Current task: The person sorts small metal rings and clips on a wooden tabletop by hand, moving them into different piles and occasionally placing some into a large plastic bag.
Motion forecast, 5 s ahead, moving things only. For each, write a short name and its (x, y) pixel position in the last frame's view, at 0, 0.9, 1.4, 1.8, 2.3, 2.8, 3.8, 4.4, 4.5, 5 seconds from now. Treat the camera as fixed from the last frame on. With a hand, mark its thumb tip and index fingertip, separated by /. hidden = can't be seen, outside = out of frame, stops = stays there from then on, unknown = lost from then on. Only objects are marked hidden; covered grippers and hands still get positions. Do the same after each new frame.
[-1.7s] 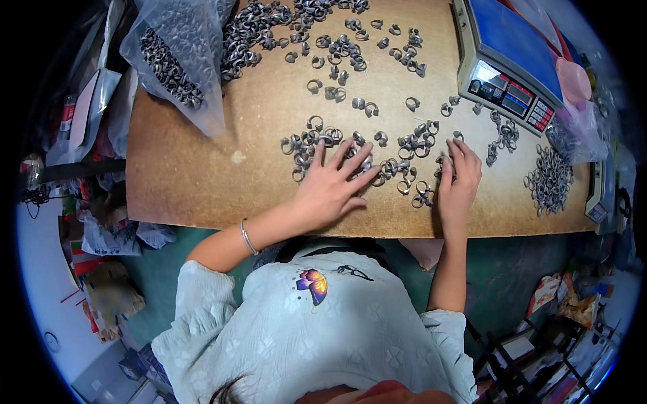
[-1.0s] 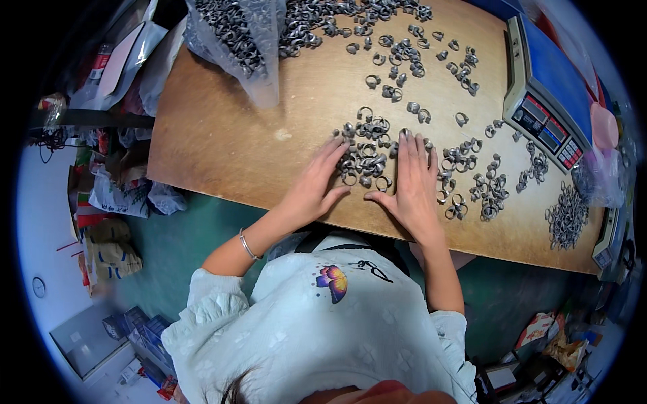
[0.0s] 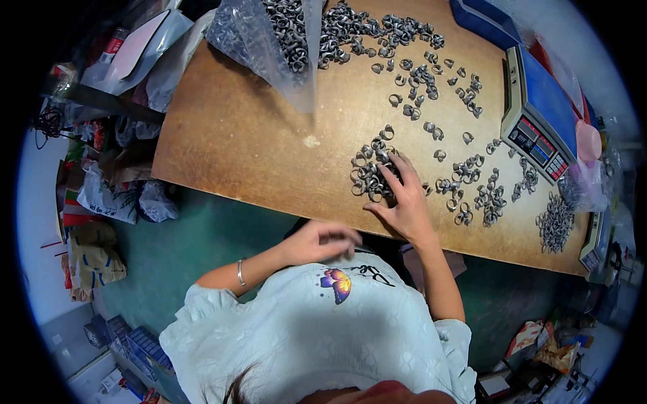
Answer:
large clear plastic bag of rings: (273, 36) (273, 36) (273, 36) (273, 36) (273, 36) (273, 36) (273, 25) (262, 25) (260, 17) (268, 21)
handful of metal rings: (376, 177) (354, 240) (350, 241) (357, 241) (350, 246) (307, 165) hidden hidden hidden hidden
left hand: (345, 249)/(358, 242) (351, 215)/(370, 221) (350, 214)/(368, 218) (357, 212)/(376, 223) (357, 225)/(368, 231) (296, 146)/(314, 137) (281, 19)/outside (195, 33)/(199, 36) (192, 26)/(197, 24) (203, 23)/(200, 15)
right hand: (370, 205)/(381, 166) (358, 234)/(368, 216) (363, 236)/(363, 226) (355, 219)/(358, 197) (367, 240)/(364, 229) (314, 84)/(341, 49) (351, 44)/(349, 41) outside outside outside/(364, 1)

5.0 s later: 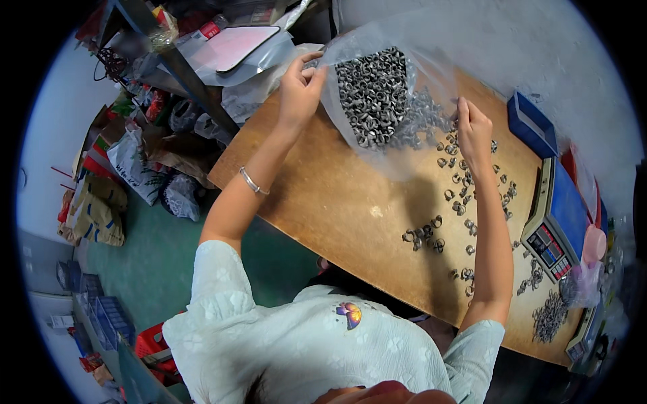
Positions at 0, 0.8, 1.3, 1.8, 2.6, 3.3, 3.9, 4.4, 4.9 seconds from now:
small handful of metal rings: (425, 236) (410, 238) (395, 275) (362, 307) hidden hidden hidden hidden hidden
left hand: (328, 68)/(323, 58) (401, 247)/(417, 211) (373, 290)/(384, 304) (372, 308)/(375, 308) (348, 111)/(348, 96) (437, 278)/(455, 265) (435, 258)/(445, 249) (431, 214)/(439, 212) (436, 219)/(441, 216)
right hand: (460, 99)/(453, 103) (397, 246)/(410, 221) (385, 284)/(388, 273) (452, 302)/(470, 294) (440, 276)/(461, 265) (460, 280)/(476, 263) (476, 278)/(484, 263) (483, 275)/(485, 269) (465, 288)/(478, 273)

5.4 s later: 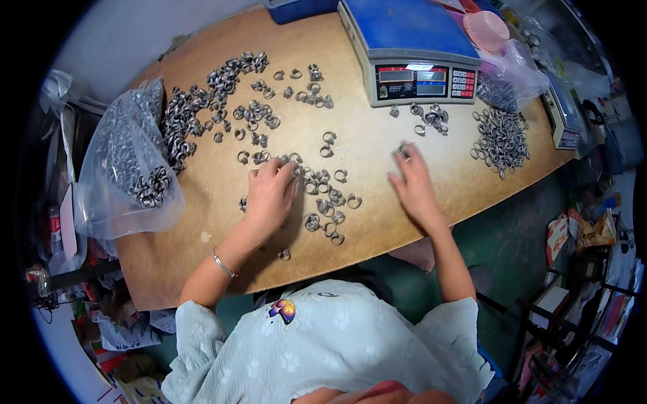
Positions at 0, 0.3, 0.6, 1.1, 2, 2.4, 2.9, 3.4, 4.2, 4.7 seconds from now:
handful of metal rings: hidden hidden hidden hidden (412, 172) (412, 172) (397, 165) (349, 207) (323, 249) (324, 279)
left hand: (293, 183)/(295, 164) (341, 171)/(342, 145) (333, 180)/(340, 161) (393, 179)/(396, 165) (375, 157)/(384, 148) (374, 164)/(385, 150) (371, 138)/(389, 119) (318, 212)/(341, 193) (315, 249)/(348, 244) (326, 251)/(340, 250)
right hand: (389, 177)/(393, 157) (431, 128)/(437, 114) (418, 161)/(413, 151) (439, 154)/(441, 136) (427, 164)/(436, 144) (413, 125)/(419, 107) (401, 156)/(398, 137) (355, 221)/(360, 180) (331, 254)/(332, 230) (324, 290)/(320, 283)

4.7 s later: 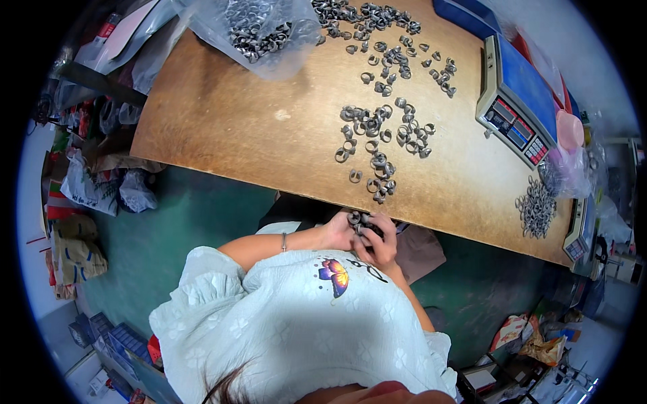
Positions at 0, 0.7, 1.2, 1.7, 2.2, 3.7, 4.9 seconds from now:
large clear plastic bag of rings: (255, 25) (255, 25) (255, 25) (246, 2) (245, 5) (246, 26) (246, 26)
handful of metal rings: (362, 224) (347, 228) (322, 183) (265, 59) (260, 47) hidden hidden
left hand: (363, 205)/(378, 211) (355, 206)/(369, 215) (334, 155)/(348, 155) (268, 55)/(281, 46) (252, 44)/(255, 41) (316, 83)/(332, 65) (382, 103)/(391, 95)
right hand: (355, 235)/(362, 224) (351, 238)/(353, 231) (347, 157)/(347, 134) (266, 43)/(262, 23) (290, 9)/(288, 4) (372, 56)/(373, 41) (402, 171)/(409, 140)

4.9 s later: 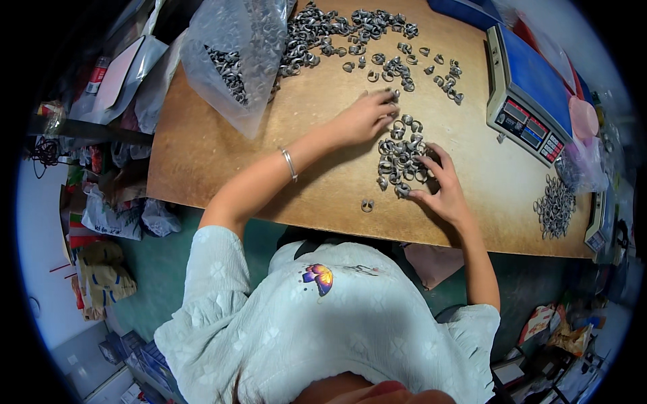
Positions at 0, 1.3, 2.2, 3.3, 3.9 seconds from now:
small handful of metal rings: hidden hidden (449, 184) (398, 194) (355, 246)
left hand: (388, 120)/(396, 109) (365, 164)/(372, 151) (305, 124)/(318, 111) (363, 218)/(387, 231) (362, 222)/(374, 230)
right hand: (415, 190)/(420, 158) (423, 180)/(424, 153) (468, 165)/(479, 148) (388, 214)/(390, 196) (365, 263)/(360, 255)

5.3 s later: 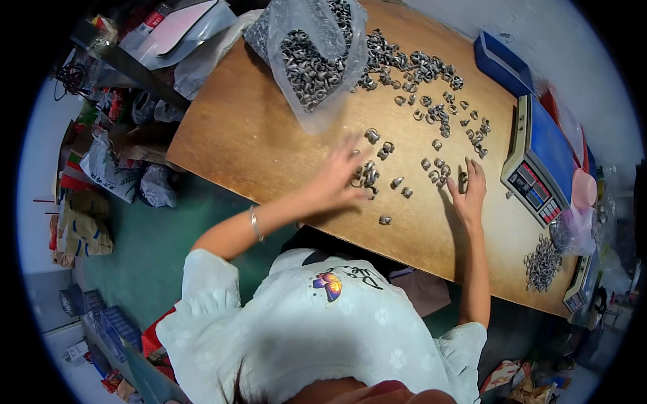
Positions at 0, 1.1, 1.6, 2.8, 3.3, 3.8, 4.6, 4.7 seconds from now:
large clear plastic bag of rings: (309, 56) (309, 56) (309, 56) (309, 56) (303, 28) outside outside outside
handful of metal rings: (367, 177) (380, 197) (365, 247) (331, 259) (303, 69) hidden hidden hidden
left hand: (368, 180)/(370, 149) (364, 227)/(385, 244) (357, 229)/(376, 236) (347, 234)/(358, 237) (285, 54)/(294, 50) (307, 64)/(304, 35) outside outside
right hand: (447, 175)/(463, 157) (377, 227)/(383, 191) (361, 271)/(360, 257) (337, 265)/(330, 255) (326, 61)/(358, 40) outside outside outside

